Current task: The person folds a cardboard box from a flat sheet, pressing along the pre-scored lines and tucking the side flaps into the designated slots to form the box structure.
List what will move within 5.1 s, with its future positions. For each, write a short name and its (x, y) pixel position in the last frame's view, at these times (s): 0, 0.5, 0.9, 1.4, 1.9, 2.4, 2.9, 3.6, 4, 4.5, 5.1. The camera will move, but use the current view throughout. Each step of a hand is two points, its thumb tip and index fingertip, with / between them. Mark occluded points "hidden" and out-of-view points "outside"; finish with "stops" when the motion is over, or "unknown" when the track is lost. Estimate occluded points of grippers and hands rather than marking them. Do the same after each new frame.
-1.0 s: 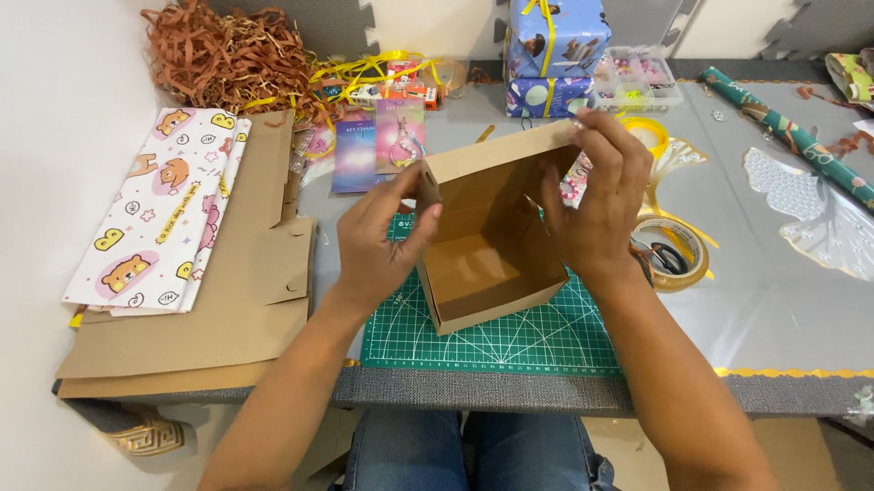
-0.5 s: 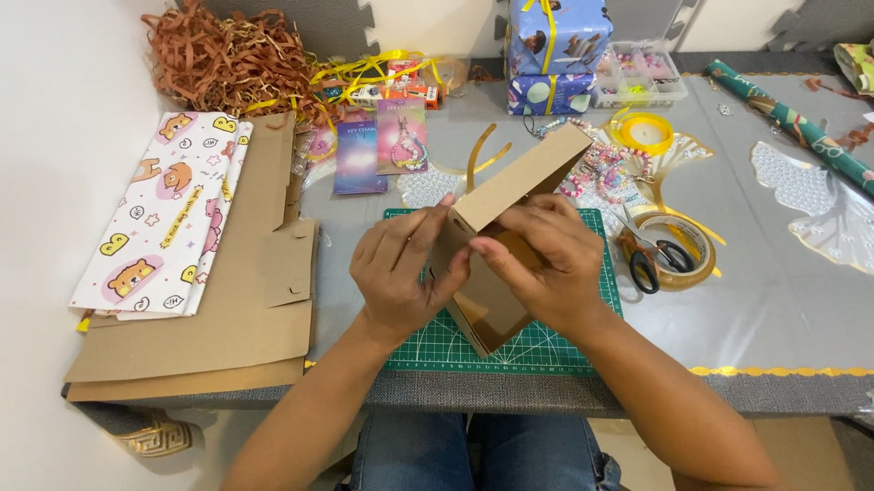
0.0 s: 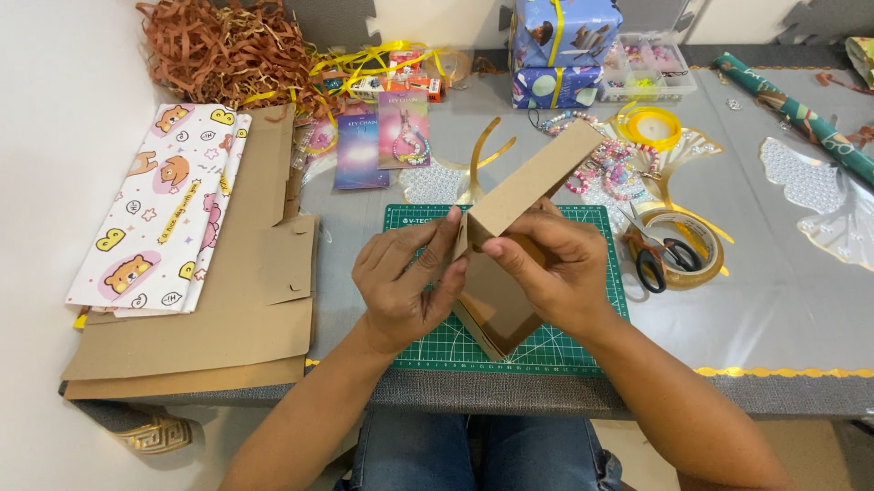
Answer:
left hand: (465, 256)/(461, 216) (455, 253)/(452, 233) (459, 253)/(453, 246) (464, 254)/(457, 248) (463, 250)/(454, 245) (464, 251)/(449, 245) (449, 236)/(445, 218) (484, 247)/(504, 203) (450, 258)/(465, 230) (446, 248)/(447, 220) (467, 272)/(441, 205)
right hand: (488, 240)/(487, 232) (486, 236)/(489, 234) (477, 237)/(479, 240) (479, 244)/(487, 248) (479, 239)/(489, 243) (481, 244)/(480, 232) (478, 239)/(470, 228) (484, 243)/(469, 219) (473, 247)/(450, 223) (447, 282)/(452, 251) (466, 264)/(477, 243)

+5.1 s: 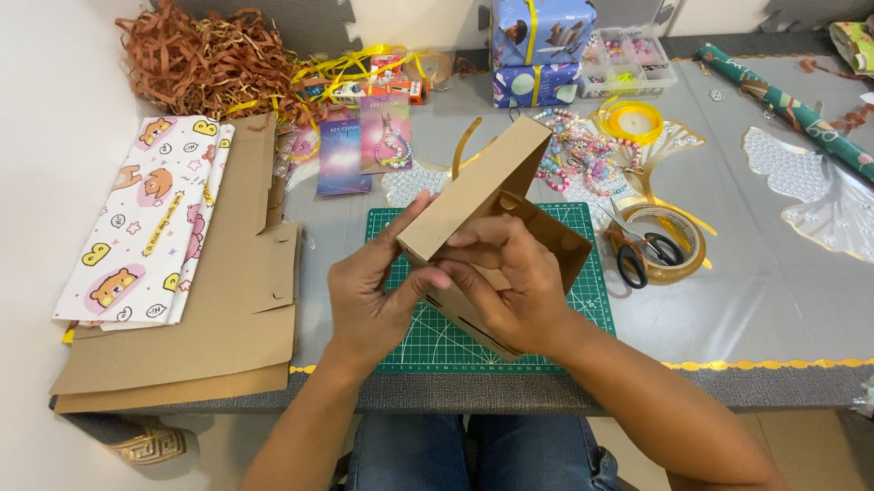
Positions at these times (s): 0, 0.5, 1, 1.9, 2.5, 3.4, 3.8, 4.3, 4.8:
brown cardboard box: (494, 243) (448, 213) (442, 230) (436, 209) (441, 227) (435, 234) (432, 239) (437, 247) (434, 251)
left hand: (447, 272)/(418, 205) (376, 155)/(368, 98) (356, 171)/(348, 119) (355, 169)/(365, 147) (469, 210)/(471, 194) (474, 199)/(481, 196) (475, 197)/(477, 186) (489, 196)/(478, 192) (475, 201)/(464, 193)
right hand: (446, 263)/(455, 242) (491, 173)/(525, 106) (502, 182)/(509, 177) (474, 225)/(495, 226) (499, 189)/(495, 195) (491, 191)/(486, 202) (495, 184)/(494, 200) (493, 206)/(491, 206) (491, 208)/(485, 209)

